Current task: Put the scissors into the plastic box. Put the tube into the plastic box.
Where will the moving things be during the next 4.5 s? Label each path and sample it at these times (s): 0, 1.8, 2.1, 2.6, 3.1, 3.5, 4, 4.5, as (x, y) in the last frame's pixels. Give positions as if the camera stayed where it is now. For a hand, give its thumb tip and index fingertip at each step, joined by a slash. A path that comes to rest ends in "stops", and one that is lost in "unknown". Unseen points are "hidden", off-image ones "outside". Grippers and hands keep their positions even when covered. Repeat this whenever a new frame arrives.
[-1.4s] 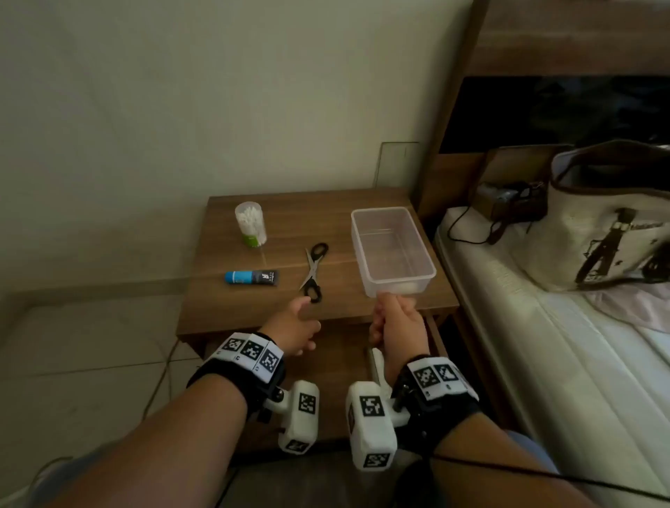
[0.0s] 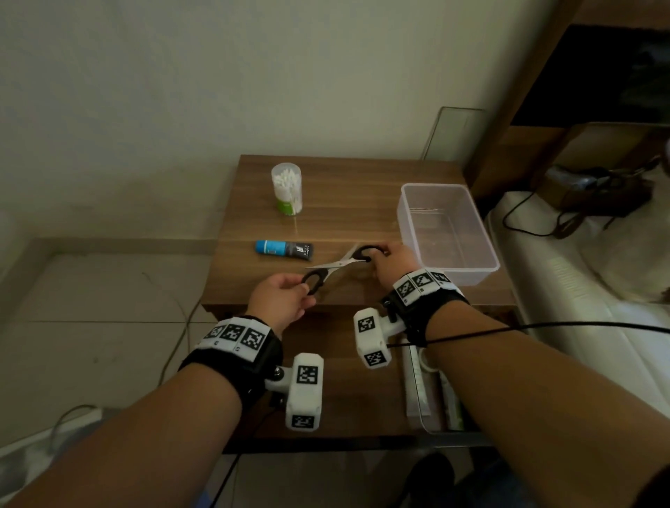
black-handled scissors: (341, 264) (361, 293) (376, 305) (369, 352) (355, 375) (339, 369) (364, 311) (363, 303)
clear plastic box: (446, 234) (435, 240) (443, 257) (373, 323) (355, 317) (351, 318) (392, 277) (387, 268)
left hand: (305, 286)/(307, 277) (335, 301)/(337, 299) (343, 303)/(344, 303) (346, 327)/(341, 324) (331, 345)/(333, 339) (313, 340)/(319, 333) (269, 268)/(270, 251) (276, 258)/(277, 232)
right hand: (370, 247)/(368, 250) (465, 275)/(464, 280) (513, 281)/(504, 288) (431, 300)/(439, 295) (424, 303)/(428, 291) (415, 301)/(416, 287) (450, 286)/(447, 285) (448, 262)/(436, 260)

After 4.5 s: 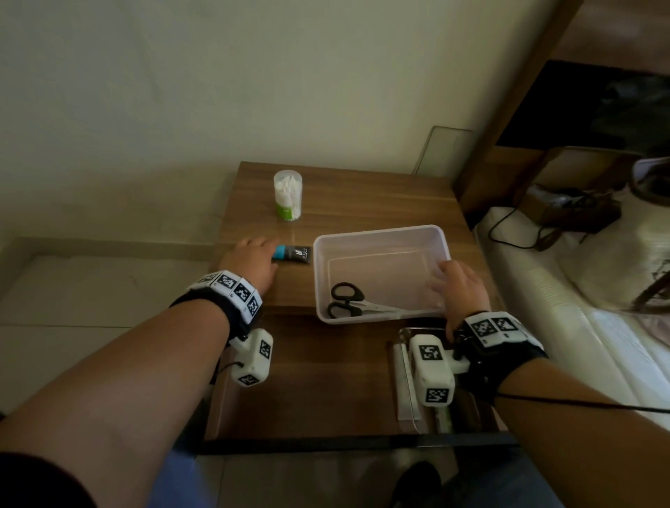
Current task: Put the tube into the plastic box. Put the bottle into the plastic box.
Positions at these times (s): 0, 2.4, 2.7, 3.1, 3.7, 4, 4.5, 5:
black-handled scissors: (361, 305) (354, 286) (360, 283) (364, 296) (342, 340) (341, 365) (340, 411) (338, 417)
blue and black tube: (288, 253) (350, 259) (357, 258) (360, 268) (345, 303) (342, 320) (337, 352) (328, 359)
cotton swab bottle with green label: (288, 195) (291, 193) (292, 197) (283, 202) (374, 277) (382, 360) (390, 367) (393, 380)
clear plastic box: (383, 273) (380, 264) (386, 262) (388, 272) (369, 310) (343, 349) (356, 359) (360, 374)
left hand: (276, 261)/(277, 236) (296, 207)/(289, 158) (290, 200)/(285, 169) (285, 204)/(269, 175) (375, 264)/(362, 229) (389, 338)/(377, 311) (374, 326)/(362, 299) (295, 354)/(290, 368)
right hand: (442, 267)/(431, 265) (434, 251)/(428, 257) (439, 252)/(434, 260) (443, 261)/(438, 271) (433, 296)/(424, 297) (409, 336)/(399, 336) (421, 346)/(409, 343) (424, 353)/(415, 353)

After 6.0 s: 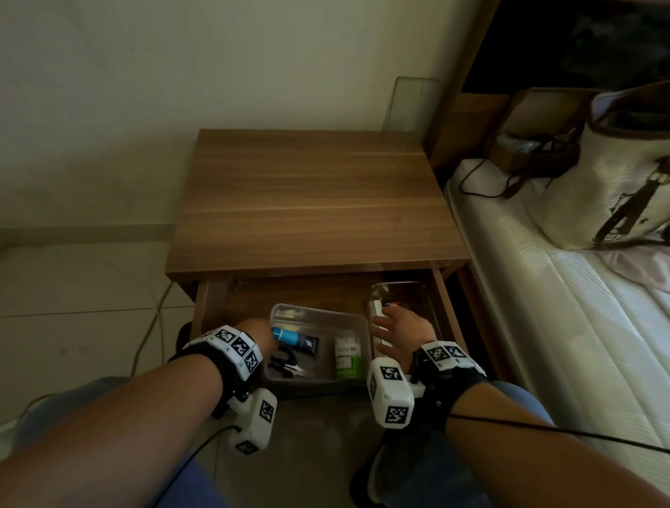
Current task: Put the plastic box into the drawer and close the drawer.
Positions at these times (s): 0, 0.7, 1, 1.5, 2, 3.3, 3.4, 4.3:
black-handled scissors: (292, 369) (306, 380) (306, 380) (306, 380) hidden hidden hidden hidden
blue and black tube: (295, 339) (309, 352) (309, 352) (309, 352) (305, 324) hidden hidden hidden
cotton swab bottle with green label: (348, 355) (356, 359) (356, 359) (356, 359) (351, 329) hidden hidden hidden
clear plastic box: (317, 345) (324, 351) (324, 351) (324, 351) (319, 320) hidden hidden hidden
wooden drawer: (325, 330) (325, 330) (325, 330) (325, 330) (329, 311) (319, 285) (319, 285) (309, 296)
left hand: (276, 340)/(270, 349) (285, 348)/(279, 350) (303, 351)/(297, 362) (304, 356)/(295, 385) (296, 326)/(295, 352) (298, 272)/(296, 256) (298, 273)/(295, 257) (288, 251)/(297, 243)
right hand: (390, 318)/(378, 314) (382, 317)/(370, 321) (368, 329)/(367, 350) (359, 333)/(361, 359) (352, 335)/(349, 359) (366, 252)/(356, 272) (366, 255)/(349, 278) (366, 239)/(345, 259)

